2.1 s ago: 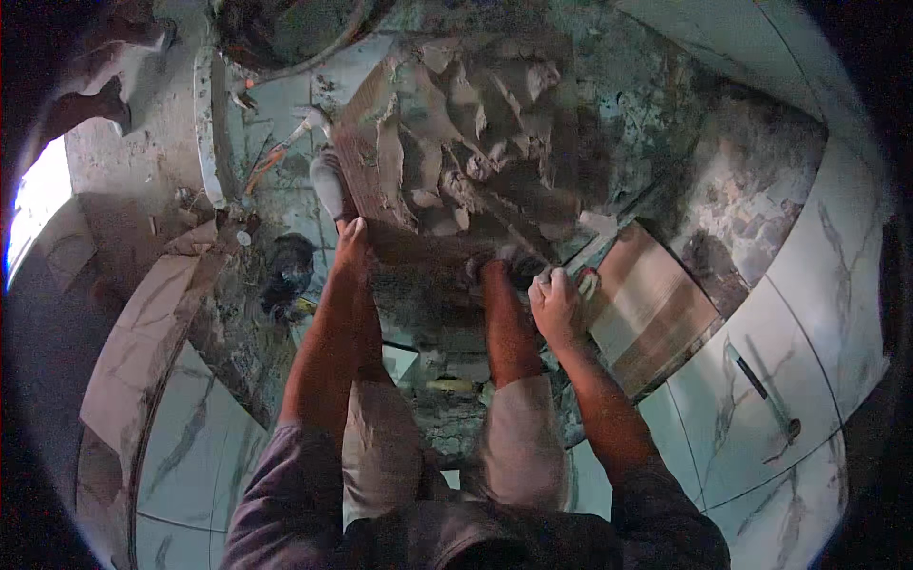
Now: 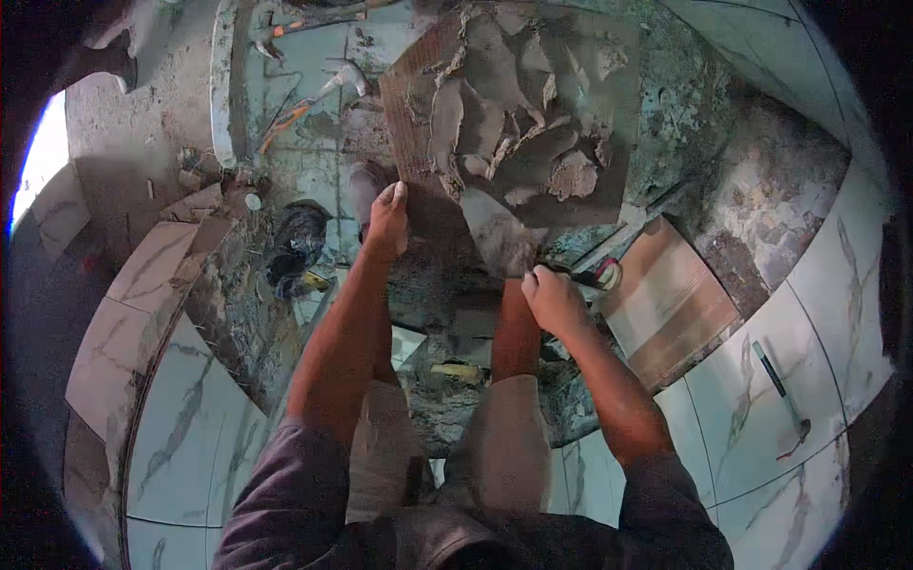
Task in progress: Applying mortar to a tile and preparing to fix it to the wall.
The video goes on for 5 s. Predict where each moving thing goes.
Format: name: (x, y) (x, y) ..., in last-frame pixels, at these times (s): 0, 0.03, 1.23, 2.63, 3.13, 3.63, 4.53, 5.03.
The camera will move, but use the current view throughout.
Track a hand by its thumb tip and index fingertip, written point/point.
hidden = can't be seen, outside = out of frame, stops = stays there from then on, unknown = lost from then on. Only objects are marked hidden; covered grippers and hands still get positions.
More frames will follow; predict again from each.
cut tile coated with mortar: (506, 121) (504, 123) (507, 118) (512, 114) (509, 115) (486, 120) (477, 114) (477, 114)
wooden-handled pointed trowel: (504, 239) (502, 241) (579, 91) (632, 142) (592, 185) (592, 84) outside outside
mortar bucket with yellow handle: (328, 4) (328, 4) (328, 4) (328, 4) (328, 4) (328, 4) outside outside
left hand: (402, 183)/(414, 186) (400, 183)/(411, 185) (400, 183)/(412, 186) (394, 184)/(406, 187) (391, 188)/(404, 190) (399, 171)/(403, 171) outside outside
right hand: (528, 276)/(537, 279) (529, 277)/(538, 280) (610, 139)/(623, 144) (654, 200)/(660, 207) (585, 228)/(587, 229) (609, 159)/(630, 135) outside outside

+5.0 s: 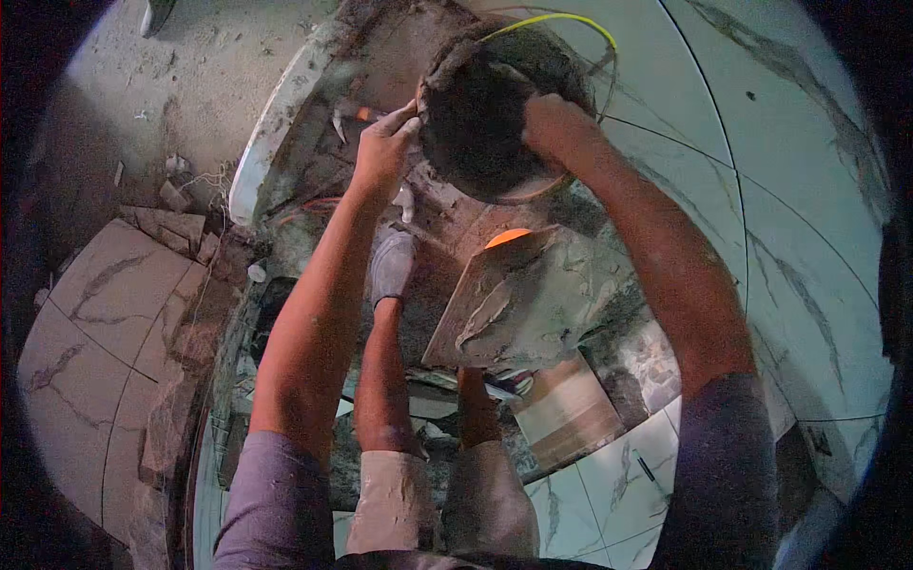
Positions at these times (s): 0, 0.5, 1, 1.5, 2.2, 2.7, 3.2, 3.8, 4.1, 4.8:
cut tile coated with mortar: (525, 302) (525, 302) (525, 302) (543, 313) (533, 320) stops
wooden-handled pointed trowel: (506, 114) (487, 158) (578, 248) (570, 420) (501, 360) (484, 372) (471, 358) (474, 363) (470, 369) (467, 361)
mortar bucket with yellow handle: (502, 114) (518, 109) (485, 131) stops
left hand: (423, 119)/(425, 104) (428, 124)/(426, 110) (390, 198)/(385, 187) (422, 330)/(423, 327) (425, 328)/(430, 329) (425, 332)/(430, 333) (427, 332)/(426, 336) (426, 325)/(429, 325) (426, 328)/(430, 328) (431, 332)/(434, 329)
right hand: (541, 128)/(545, 127) (475, 163)/(474, 169) (580, 310)/(563, 292) (561, 446)/(566, 441) (486, 402)/(489, 390) (474, 413)/(488, 396) (475, 392)/(481, 384) (473, 399)/(478, 389) (468, 410)/(477, 396) (468, 402)/(472, 389)

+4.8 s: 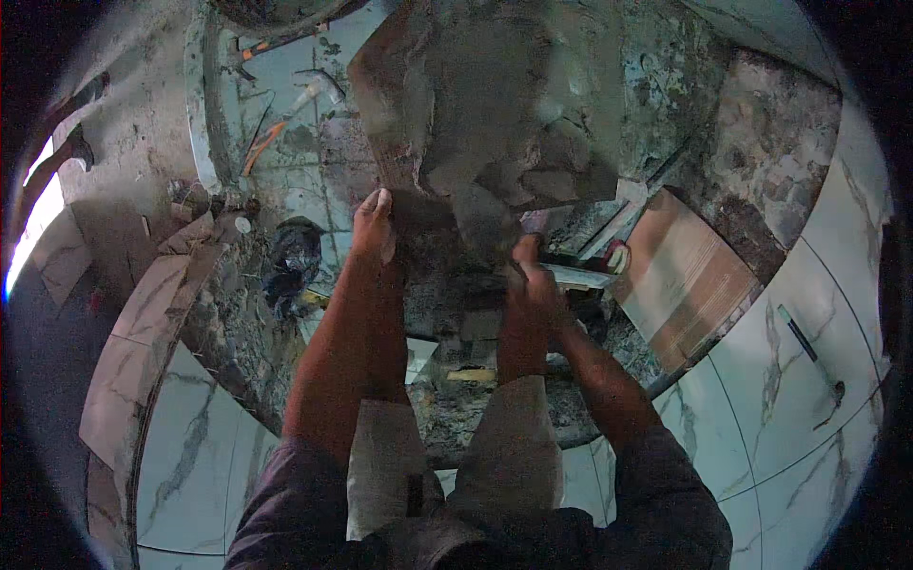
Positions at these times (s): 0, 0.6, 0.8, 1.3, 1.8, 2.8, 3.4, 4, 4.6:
cut tile coated with mortar: (482, 105) (483, 108) (493, 106) (505, 110) (501, 111) (503, 118) (501, 109) (495, 108) (491, 107)
wooden-handled pointed trowel: (488, 228) (478, 236) (486, 239) (559, 196) (577, 212) (559, 222) (595, 194) (585, 166) (592, 188)
right hand: (506, 284)/(513, 267) (511, 274)/(516, 252) (519, 278)/(517, 265) (581, 250)/(591, 253) (584, 256)/(595, 254) (559, 276)/(564, 257) (606, 238)/(616, 244) (610, 216)/(624, 222) (608, 238)/(620, 239)

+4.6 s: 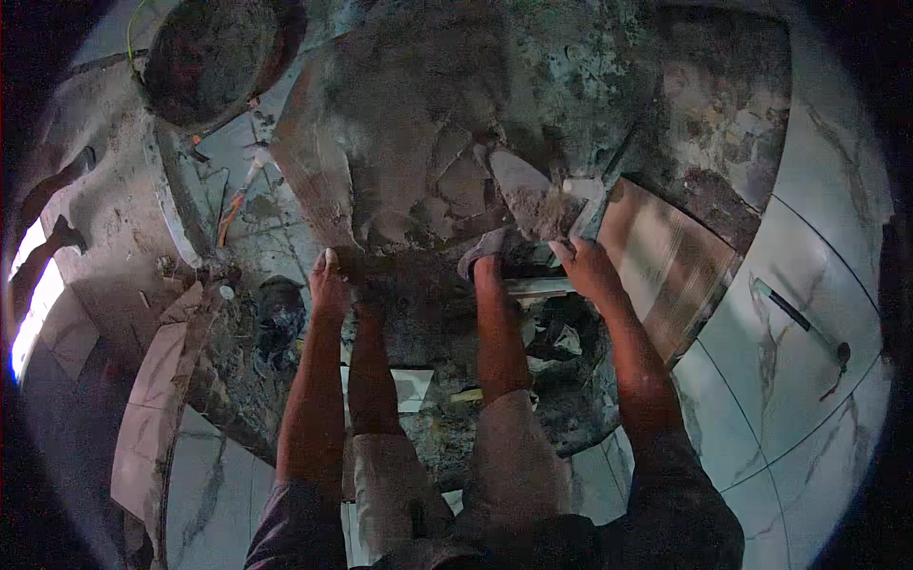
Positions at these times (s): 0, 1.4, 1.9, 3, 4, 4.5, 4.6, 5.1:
cut tile coated with mortar: (411, 147) (394, 154) (394, 154) (415, 126) (426, 138) (411, 147) (417, 145) (422, 147)
wooden-handled pointed trowel: (535, 199) hidden (234, 68) (455, 205) (521, 216) (561, 226) (552, 211) (549, 122)
left hand: (331, 248)/(347, 249) (211, 145)/(213, 138) (211, 127)/(218, 126) (300, 210)/(316, 204) (296, 206)/(304, 204) (285, 211)/(293, 207) (292, 212)/(301, 206) (294, 208)/(306, 208)
right hand: (558, 247)/(576, 243) (248, 56)/(257, 43) (255, 95)/(263, 88) (472, 254)/(468, 210) (531, 290)/(530, 273) (593, 286)/(593, 281) (594, 252)/(597, 250) (578, 136)/(591, 128)

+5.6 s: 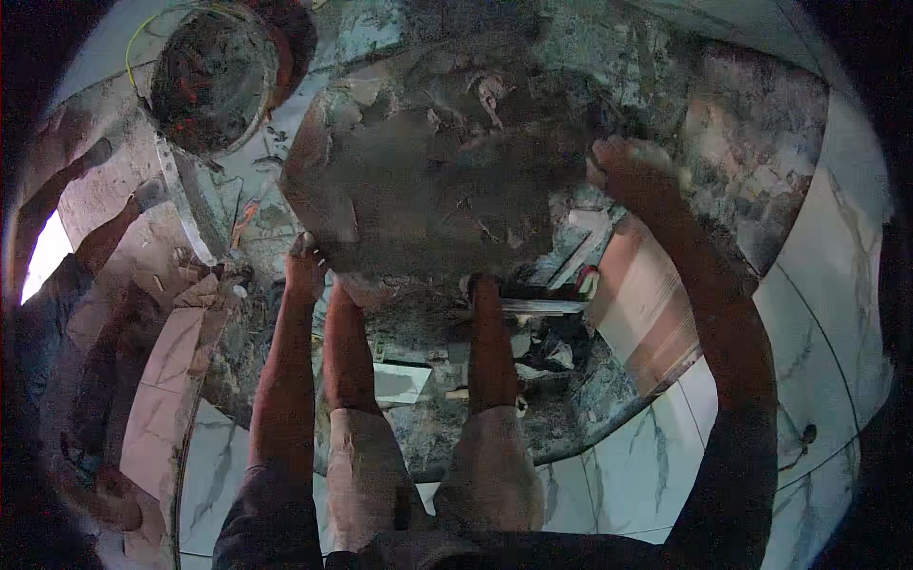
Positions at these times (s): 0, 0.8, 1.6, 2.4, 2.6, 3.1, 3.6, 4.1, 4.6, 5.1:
cut tile coated with mortar: (425, 178) (425, 174) (404, 170) (397, 165) (395, 165) (395, 171) (426, 173) (433, 173) (433, 178) (442, 173)
wooden-handled pointed trowel: (542, 150) (526, 71) (485, 56) (437, 137) (442, 133) (515, 123) (542, 177) (528, 226) (516, 253) (509, 259)
right hand: (597, 164)/(612, 157) (577, 69)/(594, 76) (547, 51)/(581, 48) (435, 208)/(457, 195) (446, 210)/(472, 199) (526, 196)/(546, 191) (534, 262)/(550, 244) (525, 301)/(529, 283) (500, 307)/(502, 294) (495, 315)/(502, 301)

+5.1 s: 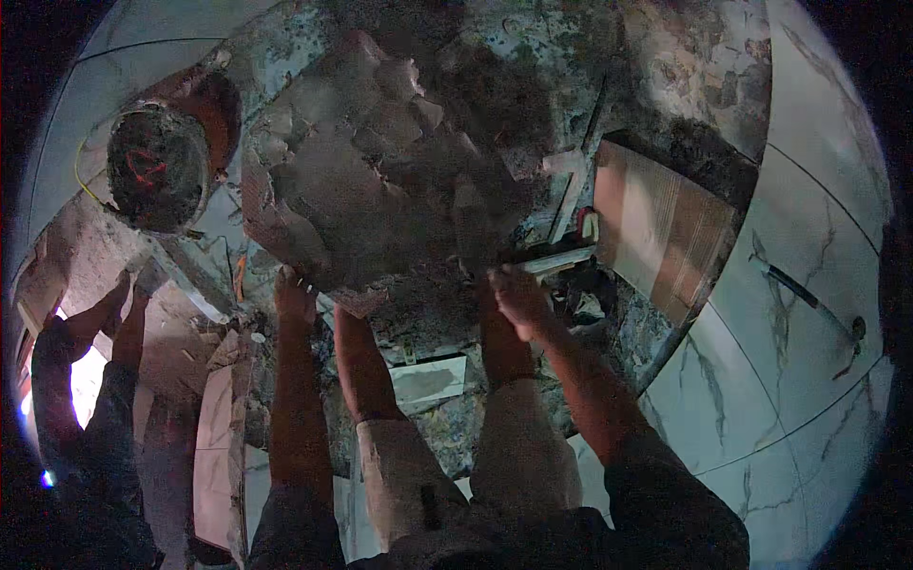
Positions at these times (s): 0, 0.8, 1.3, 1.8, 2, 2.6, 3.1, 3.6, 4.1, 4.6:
cut tile coated with mortar: (371, 174) (366, 184) (365, 180) (354, 186) (357, 186) (382, 172) (369, 174) (358, 179) (385, 178) (373, 183)
wooden-handled pointed trowel: (476, 231) (388, 279) (349, 279) (359, 266) (349, 210) (442, 154) (426, 101) (365, 126) (384, 30) (344, 74)
left hand: (280, 273)/(290, 264) (279, 274)/(292, 265) (290, 269)/(301, 262) (293, 277)/(299, 266) (300, 267)/(307, 258) (314, 270)/(315, 261) (289, 270)/(300, 263) (304, 284)/(294, 275) (317, 274)/(319, 266) (305, 277)/(309, 269)
right hand: (481, 290)/(484, 274) (429, 299)/(426, 283) (381, 315)/(388, 290) (387, 319)/(399, 287) (386, 264)/(407, 241) (491, 198)/(483, 192) (474, 154)/(490, 168) (416, 153)/(440, 140) (429, 2)/outside (397, 49)/(414, 34)

